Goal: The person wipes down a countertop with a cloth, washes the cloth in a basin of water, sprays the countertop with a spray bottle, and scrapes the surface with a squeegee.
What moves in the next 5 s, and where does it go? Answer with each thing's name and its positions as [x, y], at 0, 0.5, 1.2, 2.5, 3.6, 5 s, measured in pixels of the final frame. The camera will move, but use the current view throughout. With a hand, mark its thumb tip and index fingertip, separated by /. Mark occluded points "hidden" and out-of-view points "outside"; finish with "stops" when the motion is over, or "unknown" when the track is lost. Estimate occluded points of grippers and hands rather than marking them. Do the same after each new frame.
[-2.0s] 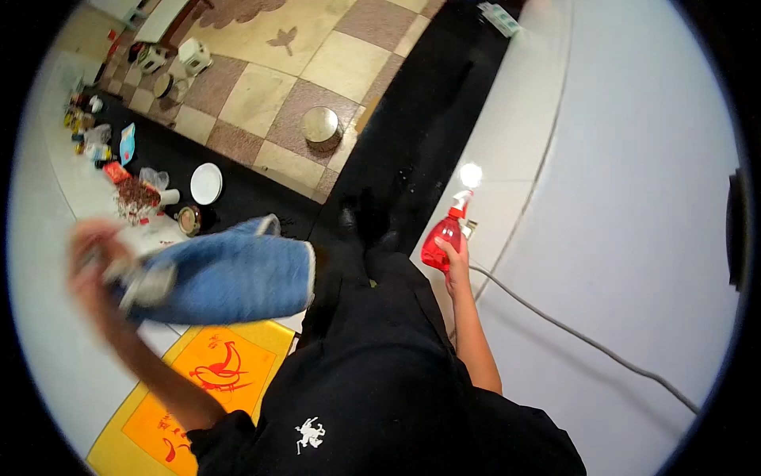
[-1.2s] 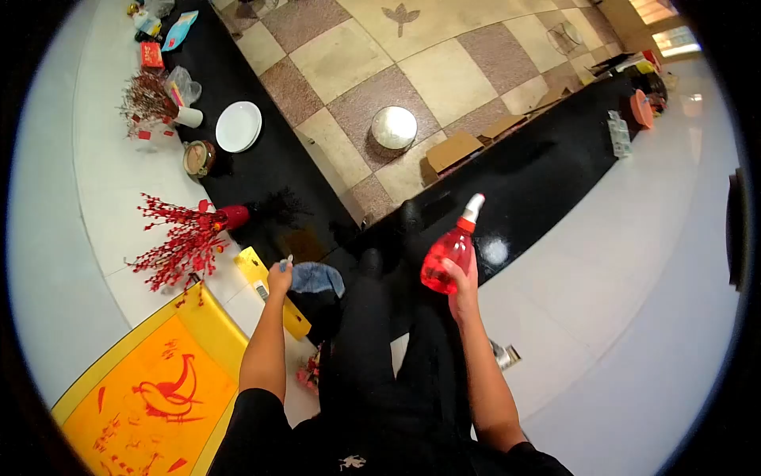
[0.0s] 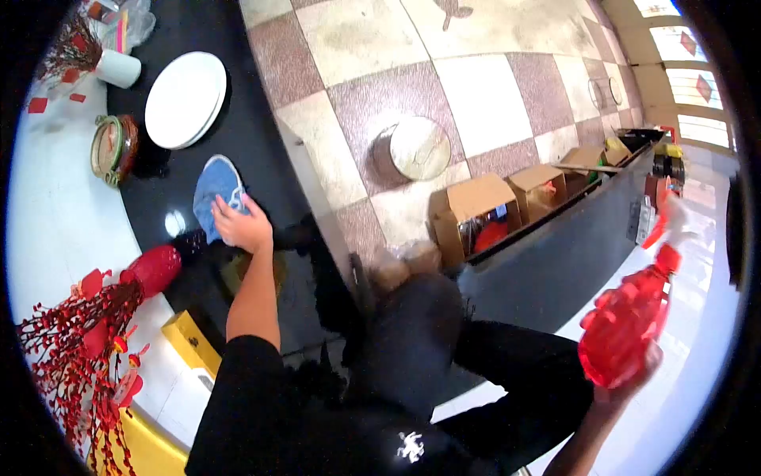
blue cloth with white trim: [219, 196] [220, 190] [226, 206] [437, 86] [269, 287] [470, 347]
red spray bottle: [628, 319] [589, 170] outside [186, 6] [186, 6] hidden
left hand: [243, 192]/[217, 194] [243, 194]/[219, 191] [249, 213]/[227, 208] [453, 92]/[446, 106] [358, 250]/[349, 269] [498, 323]/[490, 331]
right hand: [655, 342]/[629, 280] [611, 179]/[583, 162] outside [422, 84]/[403, 104] [305, 290]/[265, 299] [476, 324]/[480, 338]

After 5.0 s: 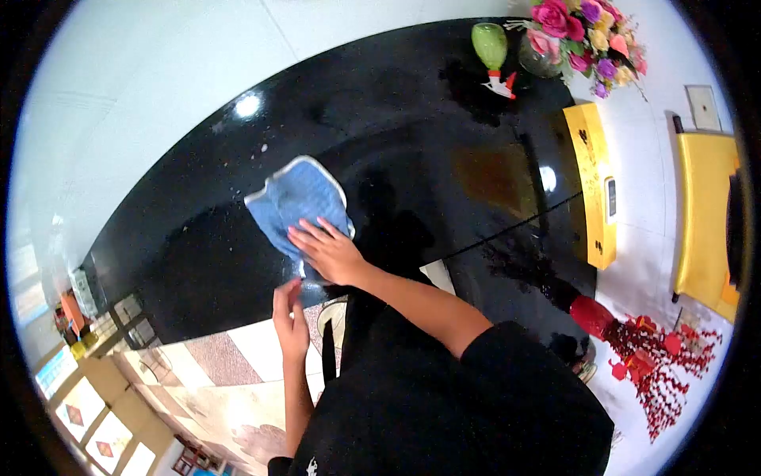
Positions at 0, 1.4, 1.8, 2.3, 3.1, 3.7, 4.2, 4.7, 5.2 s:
blue cloth with white trim: [302, 212] [348, 294] [303, 252] [364, 243] [432, 142] [275, 122] [144, 215] [124, 270] [141, 304]
left hand: [295, 302]/[299, 283] [277, 321]/[267, 312] [239, 325]/[230, 318] [371, 280]/[356, 256] [443, 144]/[439, 118] [267, 111]/[260, 90] [136, 210]/[126, 199] [118, 277]/[110, 275] [144, 319]/[137, 322]
right hand: [308, 261]/[294, 236] [413, 223]/[400, 217] [416, 243]/[400, 224] [373, 272]/[362, 249] [445, 143]/[453, 119] [275, 110]/[277, 86] [137, 209]/[130, 196] [116, 274]/[109, 268] [141, 316]/[134, 314]

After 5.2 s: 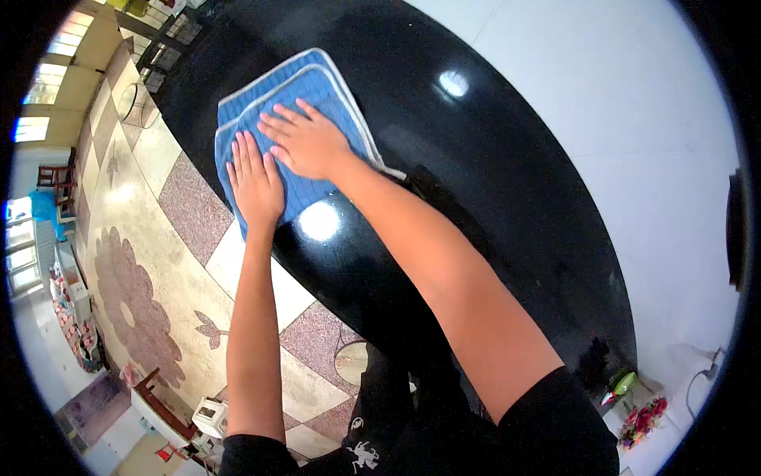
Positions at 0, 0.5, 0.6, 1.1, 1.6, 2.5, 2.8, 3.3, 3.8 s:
blue cloth with white trim: [297, 137] [359, 246] [391, 279] [501, 393] [549, 407] [399, 158] [383, 248] [482, 355] [486, 380]
left hand: [267, 155]/[247, 134] [331, 277]/[307, 250] [360, 312]/[340, 285] [480, 408]/[489, 388] [550, 414]/[566, 402] [372, 152]/[367, 115] [362, 273]/[341, 241] [467, 371]/[475, 346] [480, 342]/[497, 326]
right hand: [274, 150]/[263, 123] [338, 279]/[329, 245] [370, 316]/[367, 284] [486, 414]/[502, 398] [549, 409]/[562, 404] [378, 152]/[392, 118] [363, 276]/[365, 239] [474, 375]/[489, 354] [523, 371]/[536, 355]

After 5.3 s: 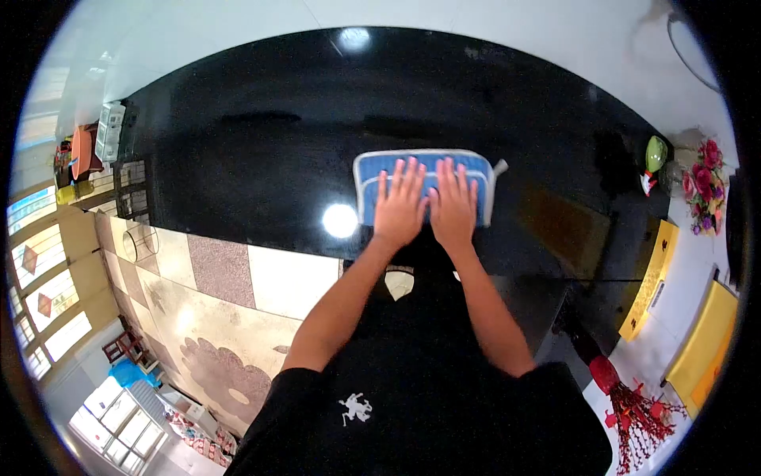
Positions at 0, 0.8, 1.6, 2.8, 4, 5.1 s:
blue cloth with white trim: [424, 187] [220, 107] [386, 158] [195, 206] [108, 224] [76, 161]
left hand: [427, 199]/[421, 166] [218, 119]/[206, 106] [403, 183]/[381, 154] [193, 266]/[183, 254] [152, 293]/[158, 288] [74, 224]/[76, 230]
right hand: [432, 192]/[443, 164] [217, 104]/[211, 88] [401, 162]/[388, 135] [192, 205]/[182, 184] [100, 209]/[103, 208] [82, 179]/[81, 176]

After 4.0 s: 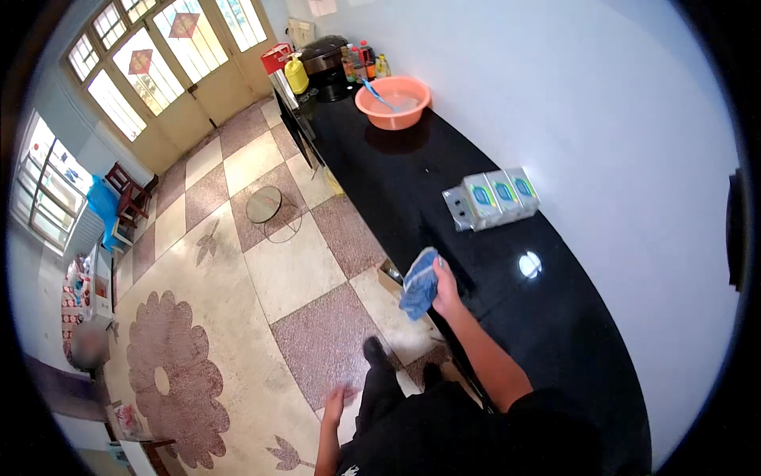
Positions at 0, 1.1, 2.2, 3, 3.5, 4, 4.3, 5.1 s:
blue cloth with white trim: [419, 283] [383, 100] [366, 124] [345, 109] [338, 131] [340, 131] [339, 132] [338, 123]
orange plastic basin: [392, 102] [387, 103] [357, 126] stops
left hand: [342, 385]/[350, 385] [293, 125]/[287, 134] [352, 133]/[366, 127] [339, 120]/[355, 113] [335, 138]/[350, 132] [337, 140]/[346, 137] [336, 142]/[346, 140] [338, 135]/[354, 134]
right hand: [436, 258]/[428, 254] [365, 122]/[366, 117] [351, 137]/[365, 132] [344, 122]/[355, 117] [337, 141]/[351, 135] [341, 139]/[351, 136] [338, 142]/[346, 142] [338, 130]/[351, 117]

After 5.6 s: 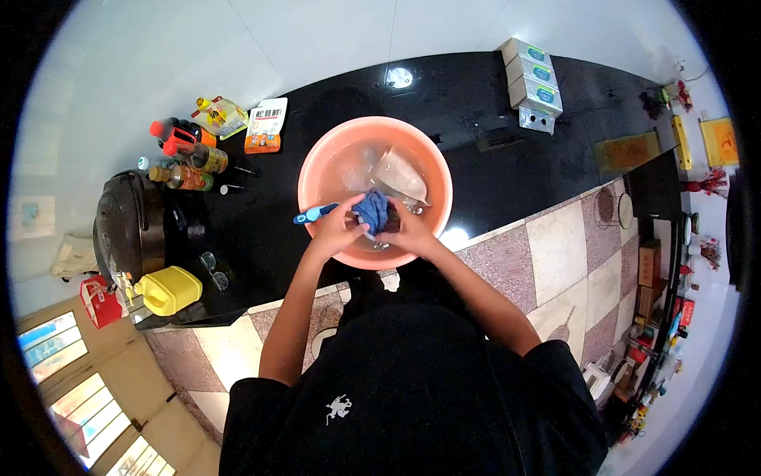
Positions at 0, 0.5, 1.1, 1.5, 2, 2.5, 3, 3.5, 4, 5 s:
blue cloth with white trim: [372, 213] [400, 221] [379, 217] [377, 198] [381, 222] [381, 211] [374, 203] [388, 188] [364, 197] [369, 195]
left hand: [369, 227]/[364, 195] [355, 216]/[352, 195] [341, 215]/[344, 203] [366, 215]/[357, 168] [368, 217]/[368, 184] [373, 205]/[378, 187] [375, 213]/[359, 187] [355, 191]/[365, 190] [338, 173]/[378, 171] [340, 178]/[374, 171]
right hand: [380, 233]/[385, 195] [408, 205]/[405, 205] [411, 236]/[408, 206] [389, 211]/[392, 161] [380, 202]/[378, 184] [385, 204]/[383, 184] [389, 211]/[380, 181] [372, 188]/[390, 173] [347, 200]/[368, 184] [345, 183]/[347, 173]

